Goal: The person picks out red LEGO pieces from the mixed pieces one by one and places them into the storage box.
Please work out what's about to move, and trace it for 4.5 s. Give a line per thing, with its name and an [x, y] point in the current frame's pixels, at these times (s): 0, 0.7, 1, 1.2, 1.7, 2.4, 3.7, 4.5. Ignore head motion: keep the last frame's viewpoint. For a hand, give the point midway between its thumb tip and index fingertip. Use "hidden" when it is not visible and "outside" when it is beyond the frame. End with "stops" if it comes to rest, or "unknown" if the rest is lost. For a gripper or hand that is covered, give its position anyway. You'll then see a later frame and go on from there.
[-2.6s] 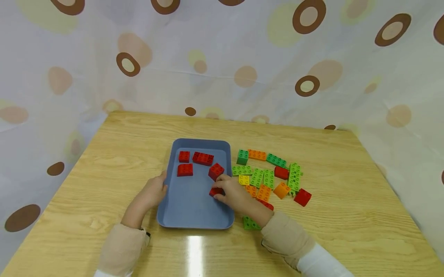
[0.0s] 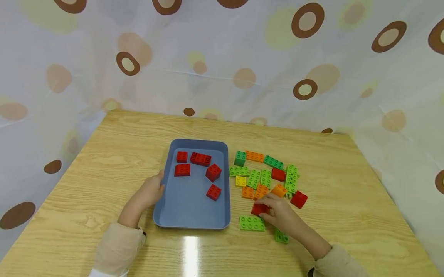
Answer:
red curved six-stud brick: [260, 209] [249, 186] [226, 183] [214, 187] [210, 204] [212, 209] stops
right hand: [260, 207] [251, 185] [227, 183] [215, 187] [211, 202] [212, 206] [296, 183] [298, 194]

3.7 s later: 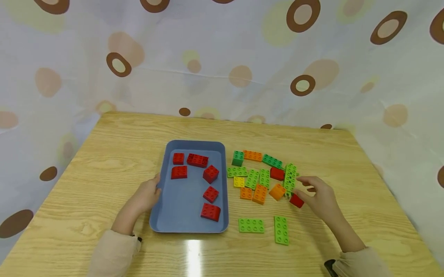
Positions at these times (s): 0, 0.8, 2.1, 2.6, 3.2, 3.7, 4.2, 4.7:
red square block: [297, 199] [298, 198] [259, 170] [218, 158] [188, 169] [188, 178] [191, 185] [190, 185]
right hand: [295, 183] [298, 193] [261, 166] [219, 156] [189, 167] [192, 174] [194, 181] [194, 180]

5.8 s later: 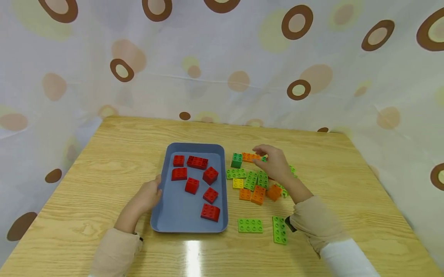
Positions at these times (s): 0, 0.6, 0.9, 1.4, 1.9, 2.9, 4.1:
red rounded brick: hidden [275, 174] [274, 174] [274, 174] [275, 167] [220, 172] [182, 203]
right hand: [256, 155] [275, 172] [275, 172] [275, 174] [277, 167] [221, 172] [185, 201]

